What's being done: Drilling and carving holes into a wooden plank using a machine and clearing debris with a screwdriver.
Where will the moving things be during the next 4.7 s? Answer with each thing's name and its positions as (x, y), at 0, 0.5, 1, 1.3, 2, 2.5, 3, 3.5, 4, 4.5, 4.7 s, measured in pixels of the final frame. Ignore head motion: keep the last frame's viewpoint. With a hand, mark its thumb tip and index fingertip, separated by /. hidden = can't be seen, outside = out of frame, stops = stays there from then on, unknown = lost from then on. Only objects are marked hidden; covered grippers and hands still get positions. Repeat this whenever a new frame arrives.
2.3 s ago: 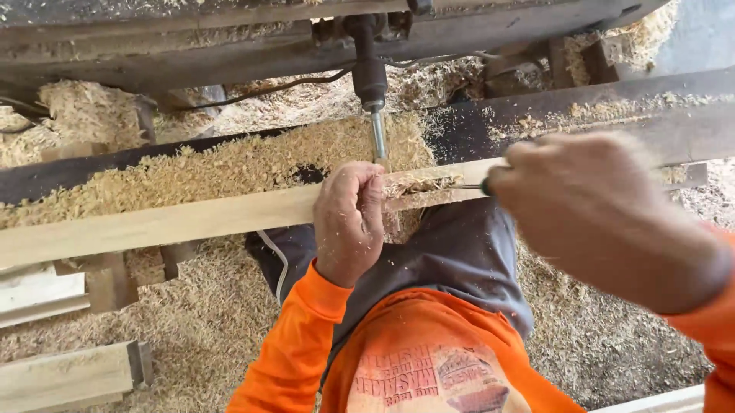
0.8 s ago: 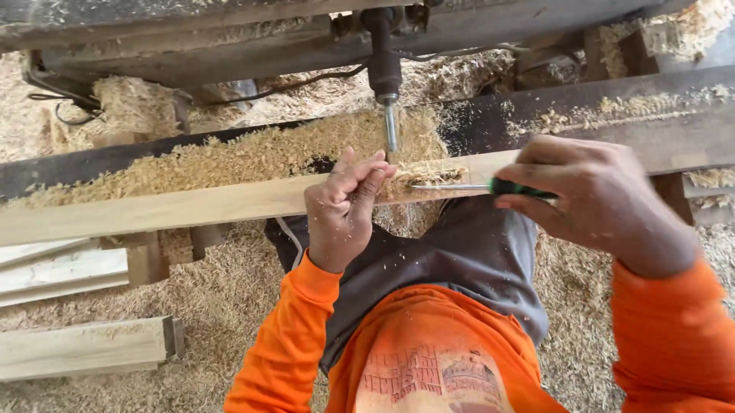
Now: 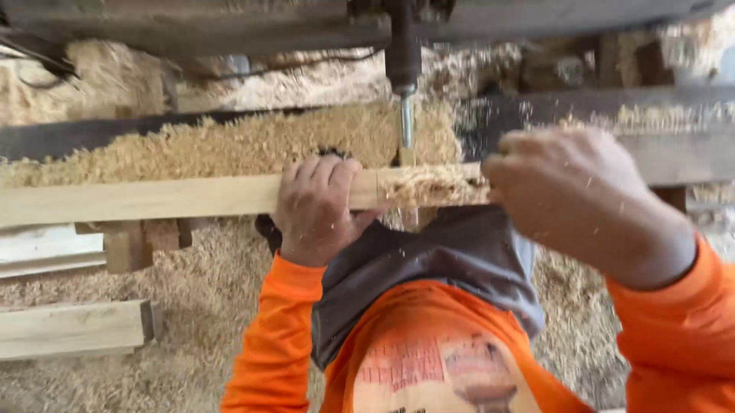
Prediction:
long pale wooden plank: (258, 194) (271, 201) (277, 210) (272, 207) (267, 214) (262, 214) (254, 207) (259, 203) (258, 207) (251, 215) (255, 221)
green and black screwdriver: (487, 182) (511, 187) (497, 195) (493, 193) (574, 214) (469, 199) (478, 195) (487, 191) (545, 188) (531, 204) (501, 206)
left hand: (393, 208)/(351, 164) (394, 203)/(353, 171) (393, 212)/(353, 181) (392, 211)/(350, 178) (394, 226)/(346, 182) (389, 226)/(345, 182) (392, 223)/(345, 171) (391, 215)/(345, 166) (391, 223)/(347, 166) (399, 224)/(347, 170) (407, 235)/(353, 167)
right hand: (506, 193)/(521, 192) (512, 209)/(523, 196) (499, 211)/(509, 193) (498, 213)/(505, 193) (572, 229)/(585, 202) (470, 210)/(480, 192) (478, 209)/(482, 188) (488, 205)/(499, 182) (546, 202)/(554, 184) (518, 219)/(529, 202) (502, 222)/(513, 203)

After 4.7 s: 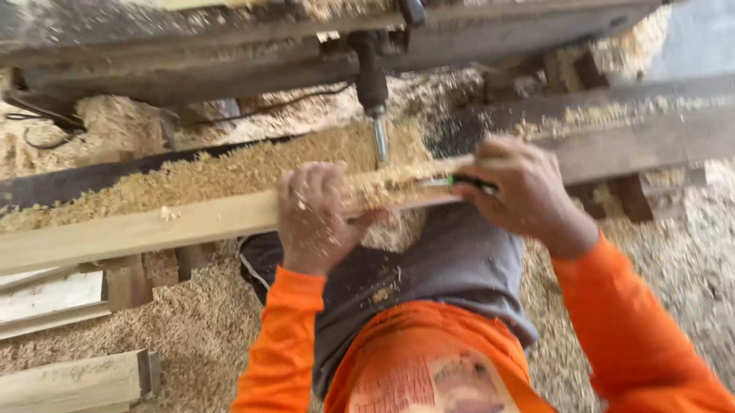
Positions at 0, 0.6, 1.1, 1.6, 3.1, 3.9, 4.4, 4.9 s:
long pale wooden plank: (262, 212) (263, 213) (270, 206) (278, 210) (279, 198) (274, 209) (265, 215) (268, 221)
green and black screwdriver: (454, 180) (490, 169) (486, 171) (468, 238) (446, 222) (437, 197) (410, 202) (411, 206)
left hand: (385, 216)/(339, 169) (389, 217)/(369, 177) (375, 189)/(381, 183) (375, 189)/(375, 187) (367, 164)/(367, 169) (385, 170)/(383, 173) (393, 172)/(390, 176) (382, 158)/(381, 173)
right hand: (457, 193)/(462, 177) (489, 175)/(491, 160) (488, 173)/(493, 156) (484, 248)/(478, 227) (454, 240)/(450, 218) (448, 207)/(466, 208) (445, 192)/(449, 221) (440, 218)/(447, 236)

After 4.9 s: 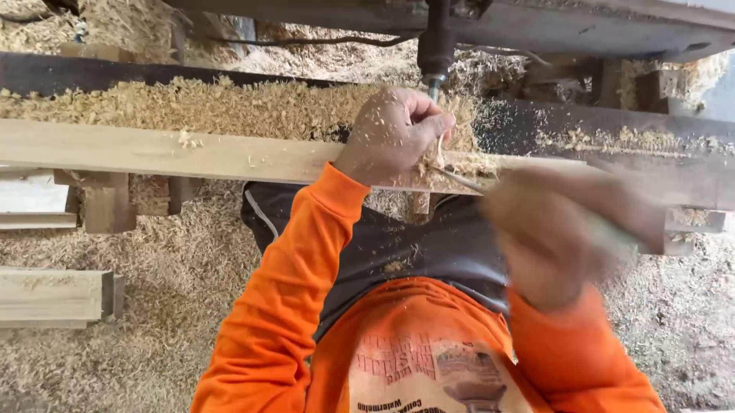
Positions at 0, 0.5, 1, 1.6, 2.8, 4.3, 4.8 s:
long pale wooden plank: (293, 162) (278, 179) (290, 177) (312, 181) (316, 194) (364, 147) (372, 146)
green and black screwdriver: (523, 206) outside outside hidden hidden hidden hidden
left hand: (452, 118)/(443, 136) (501, 222)/(471, 154) (441, 221)/(423, 152) (599, 243)/(638, 183) (360, 220)/(379, 153) (399, 174)/(378, 115) (408, 189)/(397, 118)
right hand: (567, 237)/(564, 259) outside outside (690, 224)/(623, 175) (516, 219)/(534, 239) (519, 150)/(527, 148) (523, 141)/(534, 141)

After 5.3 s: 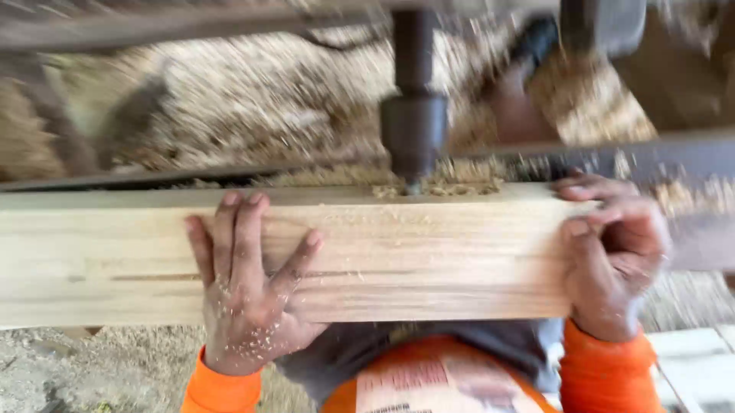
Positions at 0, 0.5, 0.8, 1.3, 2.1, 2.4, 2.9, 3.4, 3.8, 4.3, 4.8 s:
long pale wooden plank: (299, 257) (273, 303) (281, 258) (260, 283) (260, 297) (298, 303) (307, 305) (280, 291) (322, 311) (289, 296) (285, 343)
left hand: (347, 308)/(328, 242) (333, 277)/(297, 206) (334, 291)/(303, 224) (307, 309)/(282, 247) (319, 341)/(285, 267) (348, 320)/(345, 276) (368, 345)/(329, 271) (326, 349)/(294, 277) (360, 318)/(369, 293) (347, 318)/(353, 276) (351, 315)/(336, 258)
right hand: (574, 214)/(590, 219) (571, 239)/(585, 241) (552, 206)/(575, 197) (539, 241)/(547, 245) (526, 253)/(544, 255) (596, 252)/(615, 261) (593, 287)/(608, 293) (521, 281)/(531, 285) (620, 305)/(644, 313) (578, 287)/(590, 276) (591, 219)/(595, 237)

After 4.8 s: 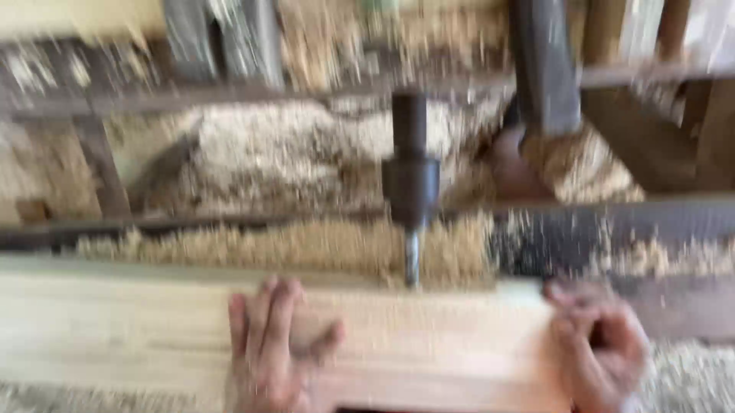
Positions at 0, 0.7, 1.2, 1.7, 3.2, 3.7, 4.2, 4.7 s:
long pale wooden plank: (287, 344) (279, 246) (286, 273) (283, 316) (272, 312) (279, 308) (318, 314) (304, 300)
left hand: (351, 321)/(338, 260) (330, 292)/(317, 222) (320, 311)/(299, 252) (301, 344)/(293, 295) (319, 369)/(293, 296) (320, 367)/(304, 298) (361, 336)/(362, 300) (360, 337)/(356, 281)
right hand: (574, 232)/(578, 248) (537, 193)/(554, 189) (520, 238)/(529, 244) (512, 290)/(519, 294) (519, 285)/(528, 286) (529, 294)/(538, 295) (610, 307)/(623, 316) (572, 286)/(587, 286)

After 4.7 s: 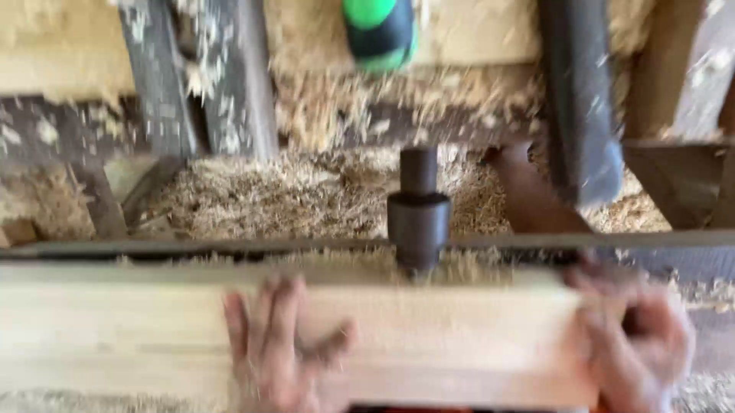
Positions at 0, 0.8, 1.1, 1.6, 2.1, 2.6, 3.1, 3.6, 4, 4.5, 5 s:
long pale wooden plank: (299, 337) (277, 376) (260, 319) (259, 362) (265, 299) (252, 340) (281, 358) (332, 327) (307, 320) (287, 325) (256, 350)
left hand: (360, 372)/(352, 318) (334, 389)/(319, 333) (331, 377)/(315, 326) (305, 395)/(295, 331) (301, 368)/(285, 302) (308, 376)/(289, 322) outside/(307, 343) (393, 355)/(387, 306) (377, 373)/(368, 308) (341, 345)/(339, 290) (325, 366)/(290, 322)
right hand: (585, 314)/(602, 314) (594, 307)/(609, 314) (562, 289)/(579, 303) (539, 279)/(551, 284) (536, 245)/(543, 251) (513, 274)/(525, 288) (547, 315)/(558, 328) (622, 294)/(635, 304) (615, 260)/(620, 270) (580, 239)/(597, 256) (551, 284)/(557, 299)

